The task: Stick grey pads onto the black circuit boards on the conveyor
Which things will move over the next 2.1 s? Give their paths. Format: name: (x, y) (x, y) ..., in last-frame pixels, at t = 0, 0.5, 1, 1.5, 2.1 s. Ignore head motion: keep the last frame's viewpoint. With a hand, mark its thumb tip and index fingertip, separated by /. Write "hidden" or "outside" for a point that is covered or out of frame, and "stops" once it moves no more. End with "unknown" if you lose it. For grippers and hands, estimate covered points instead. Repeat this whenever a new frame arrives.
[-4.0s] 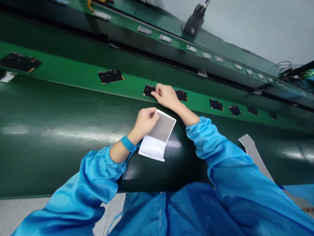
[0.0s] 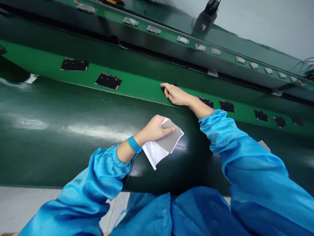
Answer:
grey pad sheet with white backing: (163, 142) (163, 142) (162, 142) (164, 147) (163, 152)
left hand: (176, 130)/(170, 131) (176, 130)/(169, 132) (176, 130)/(170, 132) (177, 135)/(173, 135) (177, 142)/(175, 143)
right hand: (167, 95)/(160, 88) (173, 96)/(166, 89) (179, 98)/(172, 87) (173, 87)/(174, 79) (130, 89)/(130, 90)

